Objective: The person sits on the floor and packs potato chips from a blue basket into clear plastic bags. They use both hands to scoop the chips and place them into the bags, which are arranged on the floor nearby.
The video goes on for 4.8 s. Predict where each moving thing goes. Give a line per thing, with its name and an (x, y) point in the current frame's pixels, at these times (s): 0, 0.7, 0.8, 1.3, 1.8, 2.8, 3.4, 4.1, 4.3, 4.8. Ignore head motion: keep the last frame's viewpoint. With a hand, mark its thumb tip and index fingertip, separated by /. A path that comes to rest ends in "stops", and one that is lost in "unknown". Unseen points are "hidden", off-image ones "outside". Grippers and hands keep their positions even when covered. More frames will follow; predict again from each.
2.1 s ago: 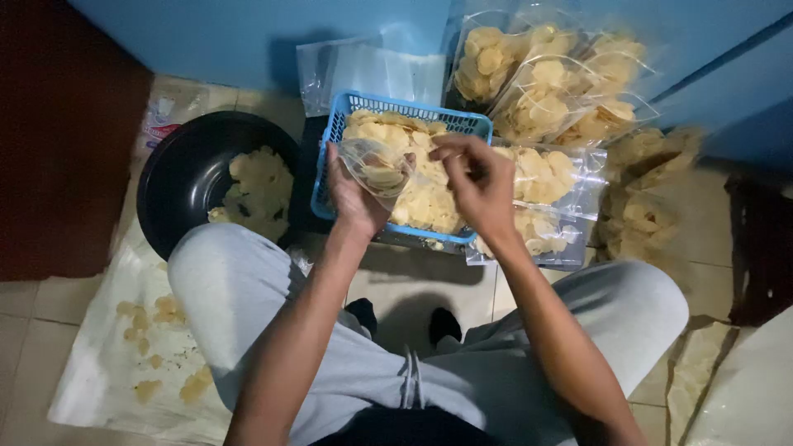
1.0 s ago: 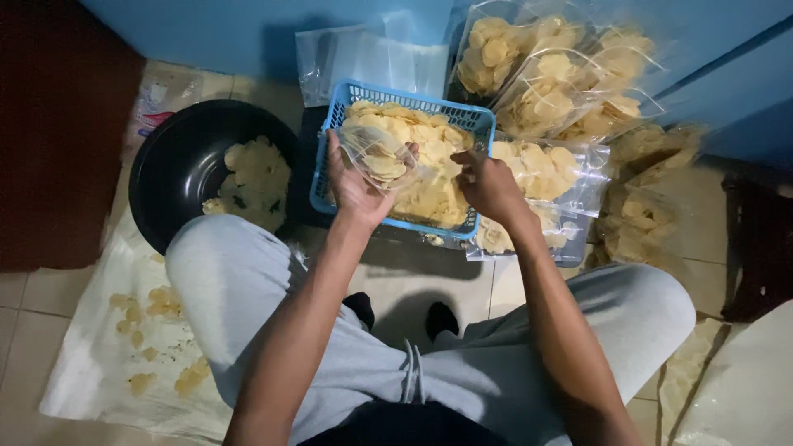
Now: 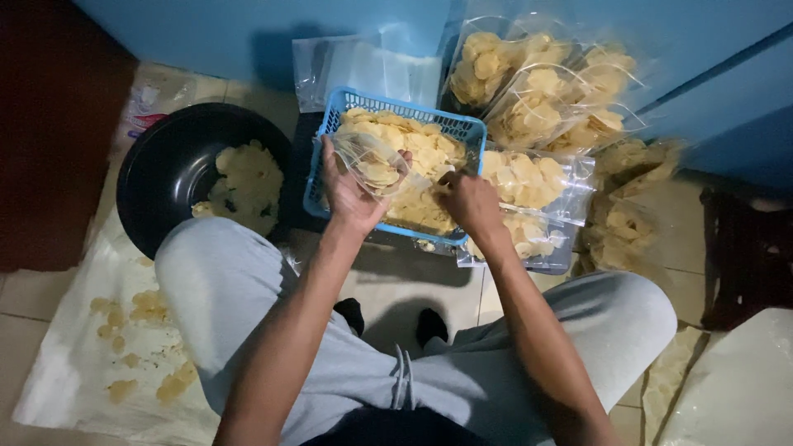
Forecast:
left hand: (321, 135)/(368, 129) (322, 139)/(368, 127) (324, 140)/(370, 130) (322, 138)/(368, 132) (323, 137)/(369, 130) (322, 137)/(368, 129) (321, 137)/(368, 130) (332, 129)/(370, 130) (346, 139)/(376, 134) (349, 136)/(375, 133)
right hand: (441, 200)/(440, 189) (440, 193)/(437, 178) (437, 197)/(434, 182) (450, 187)/(448, 175) (426, 208)/(430, 199) (431, 197)/(431, 186) (425, 207)/(432, 199) (417, 192)/(418, 189) (405, 181)/(406, 185) (412, 194)/(408, 190)

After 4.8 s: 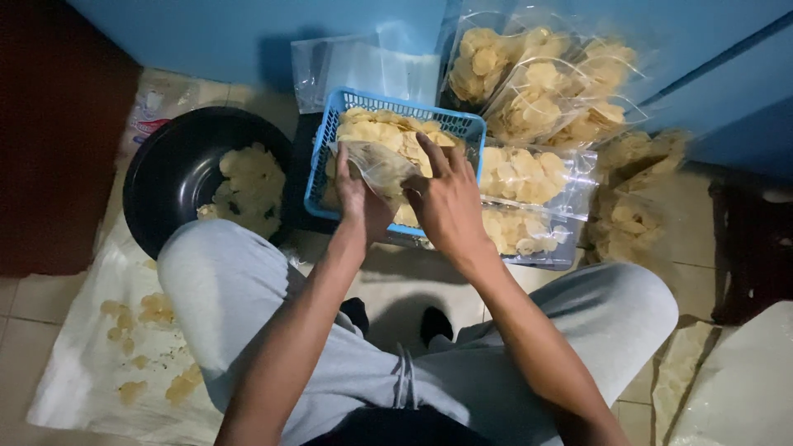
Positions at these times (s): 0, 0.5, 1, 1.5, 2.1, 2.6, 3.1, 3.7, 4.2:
clear plastic bag of chips: (378, 171) (372, 167) (368, 165) (369, 166) (366, 164) stops
left hand: (344, 135)/(372, 131) (324, 140)/(368, 132) (322, 139)/(369, 133) (320, 138)/(364, 131) (316, 138)/(361, 125) stops
right hand: (410, 192)/(406, 187) (453, 168)/(452, 164) (432, 201)/(430, 185) (409, 222)/(422, 163) (441, 177)/(439, 156) (457, 163)/(455, 157) (436, 198)/(437, 185) (451, 174)/(451, 164) (446, 188)/(442, 175)

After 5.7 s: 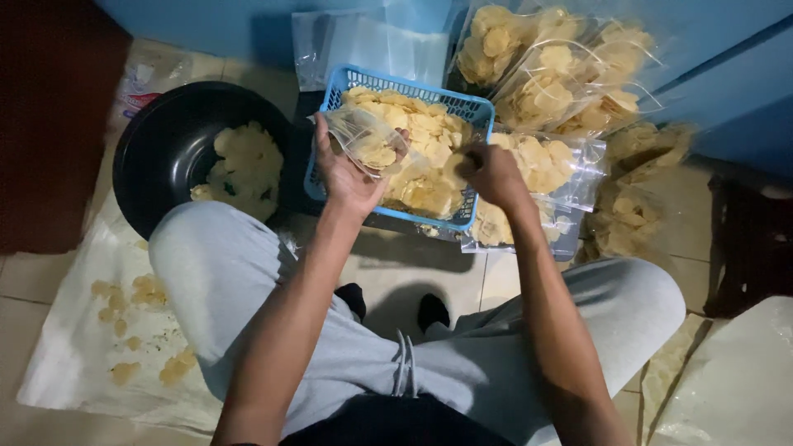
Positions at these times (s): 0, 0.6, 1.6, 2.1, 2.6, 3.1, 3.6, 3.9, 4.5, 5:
clear plastic bag of chips: (365, 141) (368, 142) (375, 158) (375, 161) (372, 160) (382, 165) (384, 168) (390, 172) (392, 172) (380, 161)
small stack of potato chips: hidden hidden hidden (428, 150) (458, 139) (411, 173) hidden hidden hidden hidden
left hand: (312, 110)/(363, 105) (314, 110)/(367, 107) (319, 124)/(374, 107) (322, 133)/(370, 118) (322, 133)/(367, 122) (337, 128)/(375, 110) (345, 131)/(391, 132) (359, 138)/(390, 137) (374, 166)/(353, 140) (325, 134)/(375, 120)
right hand: (458, 164)/(457, 156) (456, 187)/(454, 177) (431, 183)/(438, 155) (437, 161)/(439, 150) (454, 151)/(458, 128) (407, 184)/(418, 192) (409, 188)/(406, 173) (428, 211)/(422, 220) (423, 220)/(424, 227) (489, 148)/(469, 135)

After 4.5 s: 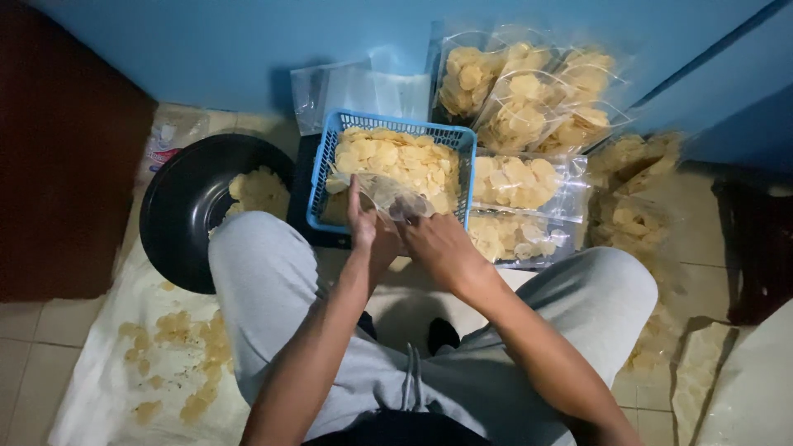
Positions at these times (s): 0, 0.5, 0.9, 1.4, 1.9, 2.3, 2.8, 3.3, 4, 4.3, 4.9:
clear plastic bag of chips: (389, 199) (374, 190) (370, 190) stops
left hand: (374, 196)/(353, 174) (321, 169)/(367, 153) (315, 169)/(362, 153) (315, 166)/(361, 151) (313, 166)/(360, 150) (312, 165)/(357, 151) (315, 169)/(358, 156) (311, 167)/(355, 153) stops
right hand: (418, 241)/(420, 247) (471, 170)/(451, 160) (416, 206)/(407, 179) (443, 192)/(437, 184) (435, 204)/(431, 190) (448, 189)/(448, 182) (440, 201)/(433, 177) (434, 207)/(421, 177) (437, 202)/(436, 199) (428, 221)/(430, 212) (441, 189)/(438, 176)

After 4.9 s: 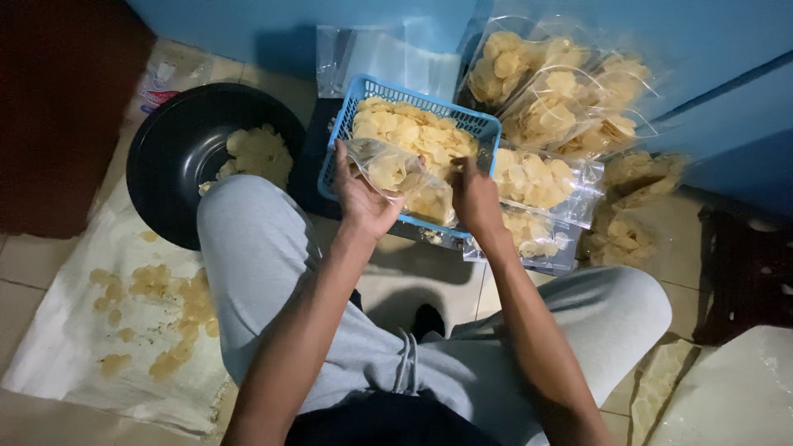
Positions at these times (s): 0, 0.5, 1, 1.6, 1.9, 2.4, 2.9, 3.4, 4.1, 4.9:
left hand: (334, 130)/(377, 125) (347, 126)/(390, 119) (349, 132)/(392, 128) (339, 134)/(384, 126) (334, 134)/(379, 128) (334, 134)/(383, 126) (337, 133)/(385, 128) (346, 133)/(393, 125) stops
right hand: (456, 179)/(454, 165) (428, 177)/(421, 154) (425, 180)/(424, 174) (442, 193)/(449, 184) (451, 190)/(445, 184) (458, 182)/(450, 177) (449, 180)/(445, 165) (446, 190)/(447, 181) (456, 182)/(461, 171) (427, 182)/(434, 174)

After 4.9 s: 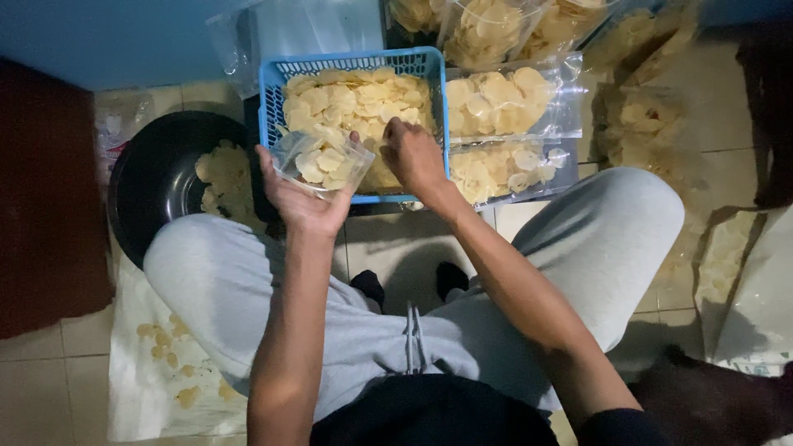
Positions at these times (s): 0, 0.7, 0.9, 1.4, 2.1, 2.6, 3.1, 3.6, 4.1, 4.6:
clear plastic bag of chips: (320, 162) (324, 160) (342, 157) (339, 163) (347, 161) (349, 158) (366, 153) (358, 142) (360, 127) (306, 111)
left hand: (253, 143)/(309, 113) (282, 137)/(331, 103) (307, 134)/(343, 104) (294, 143)/(335, 110) (295, 137)/(353, 110) (303, 129)/(363, 124) (336, 134)/(362, 133) (301, 133)/(373, 134) (414, 171)/(311, 79) (360, 129)/(254, 77)
right hand: (385, 149)/(388, 137) (393, 167)/(385, 169) (399, 174)/(392, 166) (399, 166)/(394, 176) (368, 167)/(376, 180) (376, 177)/(361, 169) (400, 192)/(407, 194) (398, 165)/(392, 171) (346, 93)/(340, 88) (432, 58)/(423, 74)

